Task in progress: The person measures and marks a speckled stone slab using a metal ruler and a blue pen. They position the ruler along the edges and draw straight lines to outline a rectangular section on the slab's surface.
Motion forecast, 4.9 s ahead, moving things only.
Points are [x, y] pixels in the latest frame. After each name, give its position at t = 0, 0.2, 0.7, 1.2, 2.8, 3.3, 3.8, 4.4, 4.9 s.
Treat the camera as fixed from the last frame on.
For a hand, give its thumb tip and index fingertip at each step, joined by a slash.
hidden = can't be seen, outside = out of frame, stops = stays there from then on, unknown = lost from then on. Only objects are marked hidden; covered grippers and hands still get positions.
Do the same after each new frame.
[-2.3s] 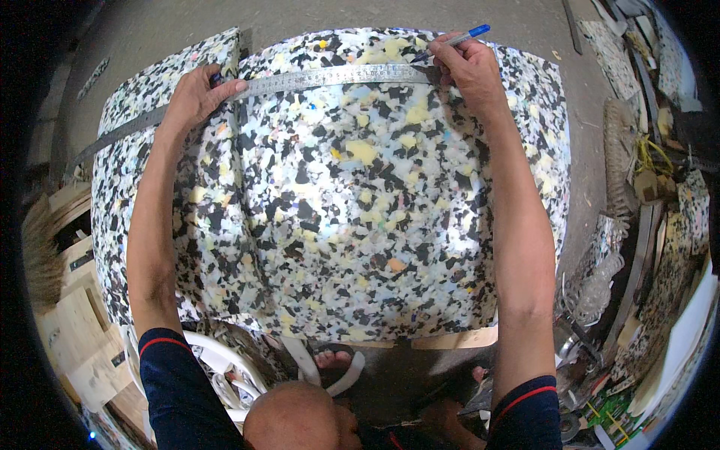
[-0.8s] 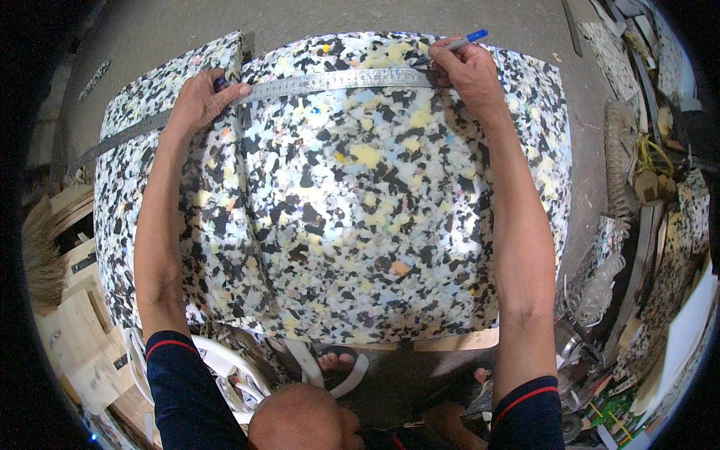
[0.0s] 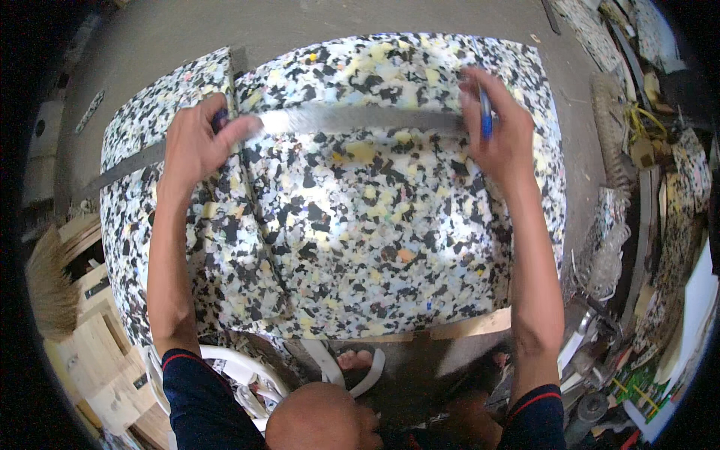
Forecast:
long metal ruler: [287, 120] [359, 210] [408, 234] [408, 219] [408, 271] [403, 243] [405, 213] [404, 222] [410, 278]
blue pen: [485, 110] [488, 278] [433, 350] [430, 356] [425, 363] [422, 358] [426, 354] [425, 357] [444, 367]
left hand: [261, 124]/[219, 135] [372, 203]/[325, 171] [418, 227]/[405, 182] [398, 171]/[373, 94] [384, 165]/[369, 92] [375, 165]/[366, 99] [396, 171]/[380, 99] [390, 175]/[380, 100] [385, 173]/[383, 101]
right hand: [461, 102]/[464, 75] [455, 282]/[478, 246] [418, 346]/[434, 332] [418, 350]/[433, 338] [410, 359]/[427, 344] [408, 352]/[424, 337] [411, 351]/[429, 336] [409, 355]/[427, 340] [431, 368]/[446, 347]

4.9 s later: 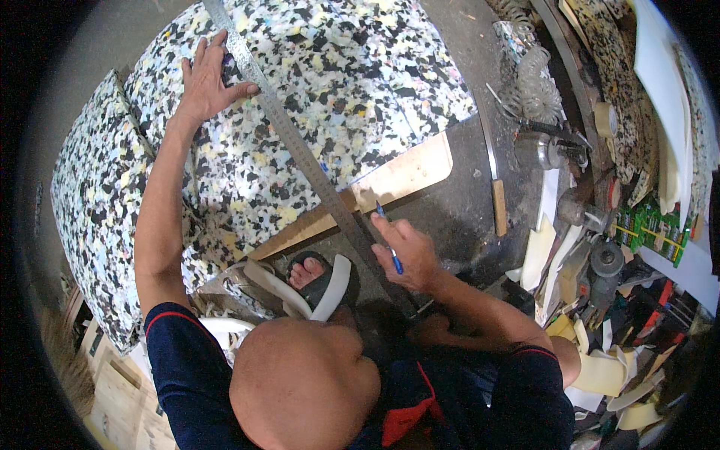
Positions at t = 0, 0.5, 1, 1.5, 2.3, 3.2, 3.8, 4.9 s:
long metal ruler: [302, 155] [293, 116] [279, 99] [277, 99] [318, 157] [300, 141] [276, 92] [299, 152]
blue pen: [389, 241] [346, 59] outside outside [330, 146] [319, 131] outside [407, 215]
left hand: [253, 85]/[226, 34] [265, 93]/[230, 44] [268, 93]/[233, 57] [268, 93]/[232, 59] [255, 88]/[221, 31] [257, 95]/[222, 35] [273, 94]/[236, 67] [260, 103]/[248, 53]
right hand: [377, 248]/[378, 215] [333, 65]/[331, 46] outside outside [331, 150]/[315, 130] [313, 131]/[326, 135] outside [395, 221]/[396, 208]

